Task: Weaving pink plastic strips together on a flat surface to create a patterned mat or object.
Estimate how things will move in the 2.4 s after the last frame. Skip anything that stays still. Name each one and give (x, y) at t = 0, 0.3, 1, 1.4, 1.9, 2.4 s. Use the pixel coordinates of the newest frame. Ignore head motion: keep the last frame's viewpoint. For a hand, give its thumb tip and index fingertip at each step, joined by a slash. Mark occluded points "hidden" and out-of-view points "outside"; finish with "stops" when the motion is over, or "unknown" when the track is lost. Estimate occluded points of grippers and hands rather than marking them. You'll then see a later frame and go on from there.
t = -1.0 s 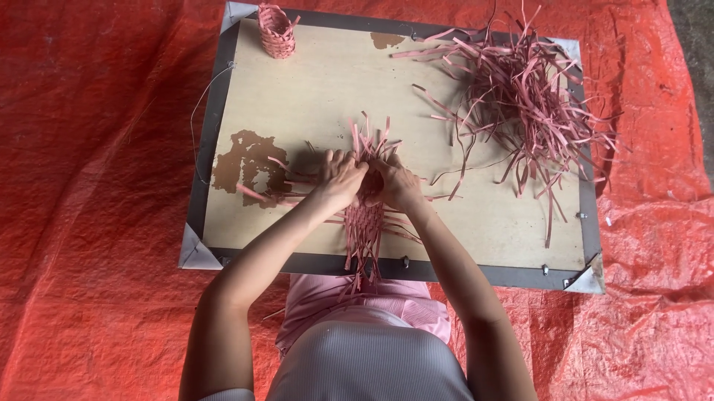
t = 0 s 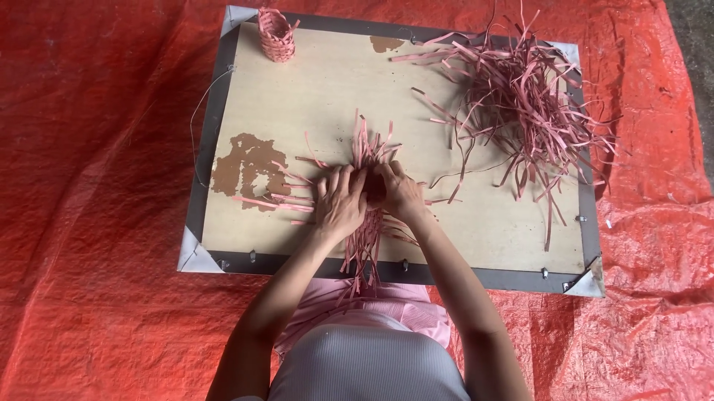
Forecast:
pink strip weaving in progress: (369, 195) (370, 194) (371, 194) (372, 194) (378, 206) (380, 209)
left hand: (363, 196)/(364, 172) (363, 191)/(362, 171) (364, 193)/(363, 172) (365, 193)/(363, 171) (377, 201)/(389, 188) (382, 229)/(390, 196)
right hand: (371, 210)/(376, 174) (370, 208)/(377, 175) (378, 203)/(382, 179) (376, 203)/(379, 180) (382, 222)/(390, 207) (463, 157)/(466, 158)

